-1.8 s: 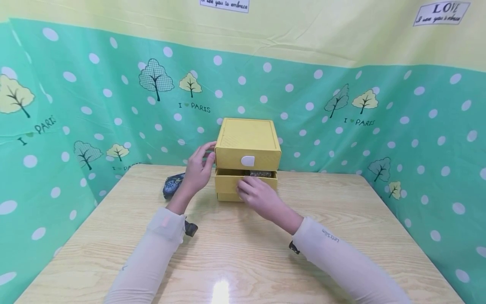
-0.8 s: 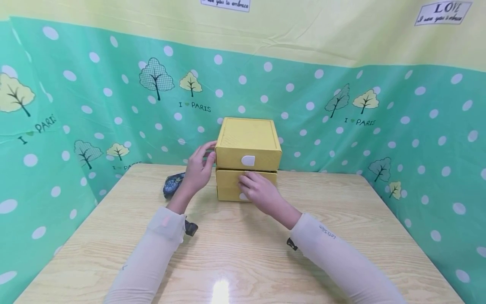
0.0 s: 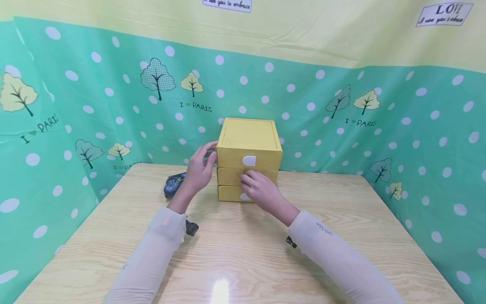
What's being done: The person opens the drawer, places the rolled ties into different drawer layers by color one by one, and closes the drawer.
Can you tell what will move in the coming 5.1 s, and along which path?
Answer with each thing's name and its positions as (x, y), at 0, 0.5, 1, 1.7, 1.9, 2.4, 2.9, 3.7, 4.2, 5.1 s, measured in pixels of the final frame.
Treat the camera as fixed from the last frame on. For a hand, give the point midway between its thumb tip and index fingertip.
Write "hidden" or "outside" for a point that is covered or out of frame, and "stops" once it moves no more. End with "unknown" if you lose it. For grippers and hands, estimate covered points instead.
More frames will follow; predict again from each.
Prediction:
left hand: (214, 147) (213, 147) (214, 147) (213, 147) (214, 147) (213, 148) (212, 147) (218, 158) (242, 190) (246, 202)
right hand: (241, 183) (240, 183) (248, 172) (277, 151) (277, 152) stops

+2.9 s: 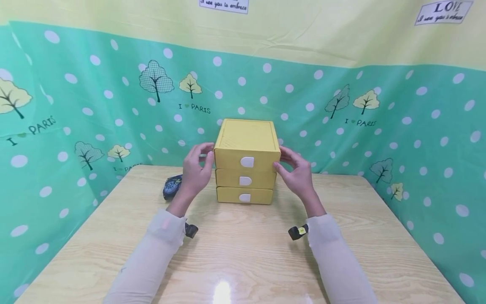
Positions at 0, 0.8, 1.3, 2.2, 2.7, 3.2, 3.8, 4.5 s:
left hand: (209, 148) (215, 159) (240, 191) (245, 204) (245, 203) (244, 204) (245, 206) (245, 208)

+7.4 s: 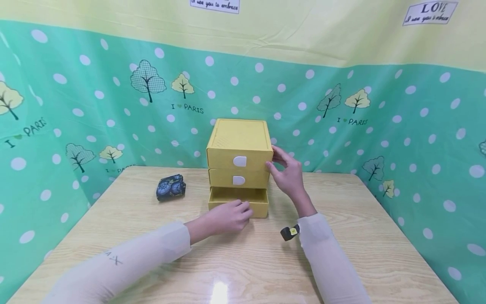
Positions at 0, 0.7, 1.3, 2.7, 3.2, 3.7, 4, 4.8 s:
yellow drawer with white tab: (238, 203) (239, 205) (239, 207) (238, 212) (239, 214) (239, 217) stops
left hand: (239, 217) (239, 221) (239, 224) (239, 233) (240, 240) (241, 245) (241, 248) (241, 253)

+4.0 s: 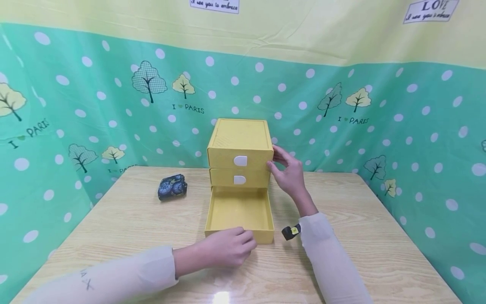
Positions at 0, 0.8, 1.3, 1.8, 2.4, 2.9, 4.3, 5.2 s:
rolled dark blue patterned tie: (172, 187) (172, 187) (172, 187) (172, 187) (177, 187) (179, 187) (184, 180) (194, 184)
left hand: (242, 247) (242, 252) (234, 225) (202, 194) (175, 188) (176, 187) (177, 178) (185, 180)

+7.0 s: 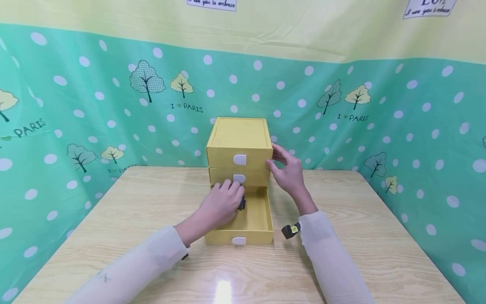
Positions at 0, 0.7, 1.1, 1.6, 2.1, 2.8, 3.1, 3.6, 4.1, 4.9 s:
rolled dark blue patterned tie: (241, 202) (247, 205) (248, 209) (247, 211) (247, 212) (241, 208) stops
left hand: (233, 198) (240, 204) (241, 207) (243, 214) (247, 217) (246, 212) (248, 223) (247, 246) (243, 249) (241, 248)

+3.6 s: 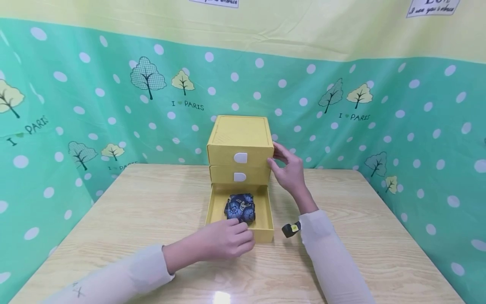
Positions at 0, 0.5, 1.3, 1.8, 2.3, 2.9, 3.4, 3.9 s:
yellow drawer with white tab: (240, 217) (240, 217) (239, 216) (239, 214) (238, 212) (238, 210) stops
rolled dark blue patterned tie: (240, 208) (240, 208) (240, 207) (240, 205) (240, 203) (241, 200) stops
left hand: (247, 244) (244, 247) (242, 246) (242, 238) (240, 232) (238, 228) (239, 226) (240, 223)

